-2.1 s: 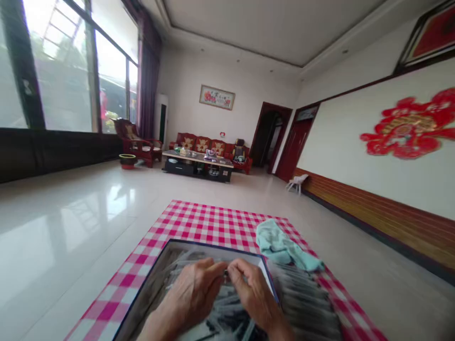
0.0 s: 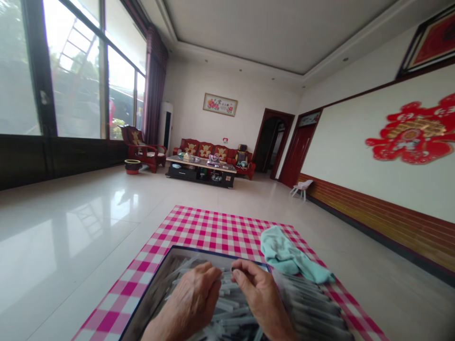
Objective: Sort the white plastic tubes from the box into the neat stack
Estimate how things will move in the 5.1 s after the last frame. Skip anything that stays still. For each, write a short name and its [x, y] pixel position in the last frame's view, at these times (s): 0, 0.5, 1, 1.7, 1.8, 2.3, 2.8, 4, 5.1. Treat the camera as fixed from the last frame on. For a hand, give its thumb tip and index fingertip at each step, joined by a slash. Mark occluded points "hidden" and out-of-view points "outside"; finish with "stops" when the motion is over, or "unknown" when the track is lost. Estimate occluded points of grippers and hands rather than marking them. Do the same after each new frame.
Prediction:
translucent white plastic tube: [222, 272] [223, 279] [223, 278] [225, 280] [225, 281] [226, 284] [217, 258] [210, 261] [228, 275]
small black cap: [232, 270] [227, 279] [226, 278] [229, 281] [229, 282] hidden hidden hidden hidden
left hand: [216, 280]/[218, 292] [217, 281]/[220, 291] [220, 281]/[220, 294] [221, 283]/[222, 297] [221, 285]/[220, 298] [222, 285]/[223, 297] [208, 252]/[207, 270] [205, 271]/[211, 281] [214, 281]/[221, 286]
right hand: [235, 270]/[231, 268] [230, 278]/[222, 273] [229, 280]/[224, 275] [237, 272]/[229, 287] [234, 275]/[229, 287] [230, 280]/[230, 293] [236, 270]/[236, 277] [239, 319]/[225, 323] [245, 280]/[238, 278]

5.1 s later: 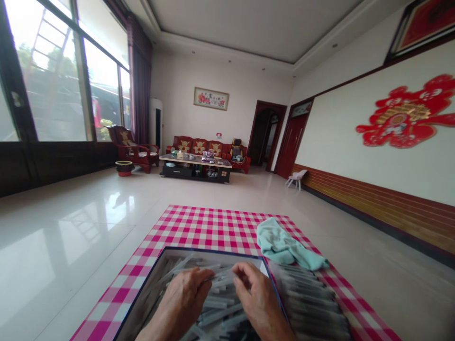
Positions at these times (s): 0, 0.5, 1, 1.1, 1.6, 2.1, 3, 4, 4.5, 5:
translucent white plastic tube: [221, 273] [222, 272] [220, 278] [220, 278] [225, 282] [226, 281] [229, 281] [228, 310] [197, 272] [191, 264]
left hand: [207, 280]/[215, 283] [207, 281]/[218, 280] [210, 284]/[216, 290] [212, 282]/[214, 293] [217, 284]/[216, 300] [215, 287]/[220, 299] [215, 290]/[222, 301] [219, 295]/[215, 320] [205, 258]/[206, 261] [192, 247]/[191, 246]
right hand: [238, 276]/[232, 275] [239, 280]/[231, 278] [231, 283]/[225, 279] [229, 280]/[226, 277] [232, 279]/[229, 280] [234, 275]/[230, 277] [235, 276]/[233, 276] [251, 290]/[248, 292] [229, 298]/[218, 300] [205, 328]/[198, 323]

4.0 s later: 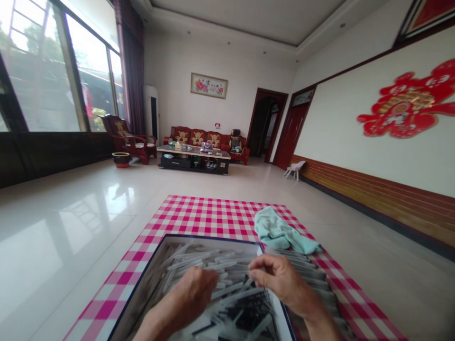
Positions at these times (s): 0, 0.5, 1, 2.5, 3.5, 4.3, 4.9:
translucent white plastic tube: [226, 290] [197, 256] [190, 249] [220, 254] [213, 262] [215, 256] [215, 257]
thin dark pen refill: hidden [201, 309] [194, 306] hidden [227, 254] hidden hidden
left hand: [218, 277]/[214, 299] [204, 244]/[205, 247] [192, 234]/[190, 233] [211, 266]/[221, 256] [217, 266]/[224, 263] [212, 259]/[221, 258] [212, 260]/[219, 262]
right hand: [249, 272]/[246, 274] [228, 279]/[217, 281] [205, 306]/[199, 301] [238, 298]/[231, 303] [244, 241]/[237, 241] [239, 289]/[230, 294] [254, 321]/[243, 316]

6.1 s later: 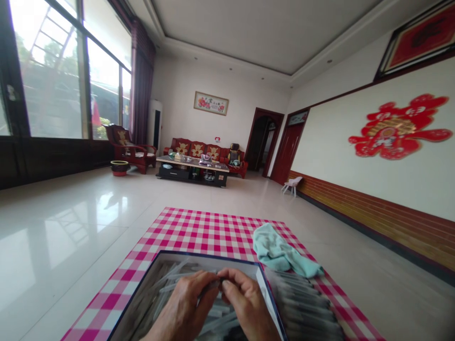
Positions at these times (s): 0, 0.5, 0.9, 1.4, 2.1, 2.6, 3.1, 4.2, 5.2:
small black cap: [221, 279] [223, 279] [219, 283] [218, 284] [231, 283] hidden hidden hidden hidden
left hand: [218, 287]/[222, 293] [215, 285]/[222, 288] [215, 287]/[222, 293] [213, 289]/[218, 301] [211, 290]/[223, 287] stops
right hand: [224, 281]/[219, 279] [226, 280]/[224, 274] [222, 282]/[220, 277] [220, 284]/[216, 283] [232, 287]/[228, 286] outside outside outside outside

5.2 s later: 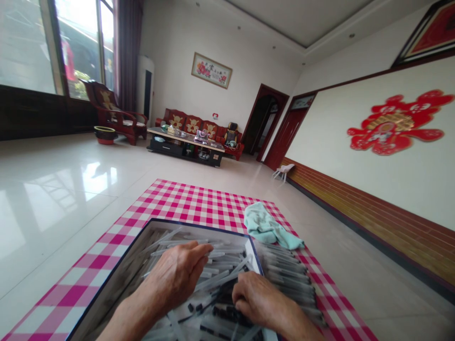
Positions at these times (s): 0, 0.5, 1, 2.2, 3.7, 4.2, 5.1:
translucent white plastic tube: [210, 251] [211, 251] [210, 249] [211, 257] [210, 258] [212, 263] [207, 249]
left hand: [203, 256]/[214, 252] [204, 256]/[213, 255] [205, 256]/[213, 256] [207, 259]/[210, 273] [206, 265]/[207, 278] [203, 269]/[204, 281] [194, 244]/[192, 257]
right hand: [242, 305]/[235, 311] [232, 310]/[228, 314] [226, 281]/[221, 280] [216, 254]/[214, 256] [213, 251]/[215, 276] [217, 260]/[213, 279] [230, 244]/[218, 268]

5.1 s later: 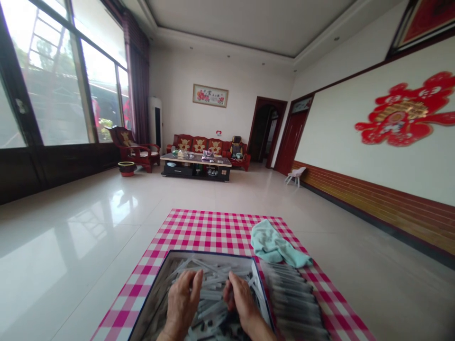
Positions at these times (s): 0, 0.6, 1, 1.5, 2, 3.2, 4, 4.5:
translucent white plastic tube: [213, 276] [202, 261] [220, 272] [221, 279] [220, 279] [220, 284] [221, 277] [210, 271]
left hand: [202, 273]/[202, 284] [207, 263]/[209, 259] [212, 281]/[218, 275] [212, 286]/[219, 280] [214, 286]/[220, 281] [209, 291]/[216, 295] [213, 285]/[218, 284] [205, 275]/[208, 272]
right hand: [232, 270]/[224, 292] [227, 284]/[225, 282] [229, 273]/[226, 273] [227, 282]/[224, 277] [226, 276]/[222, 269] [223, 273]/[222, 283] [228, 267]/[226, 270] [236, 309]/[225, 303]

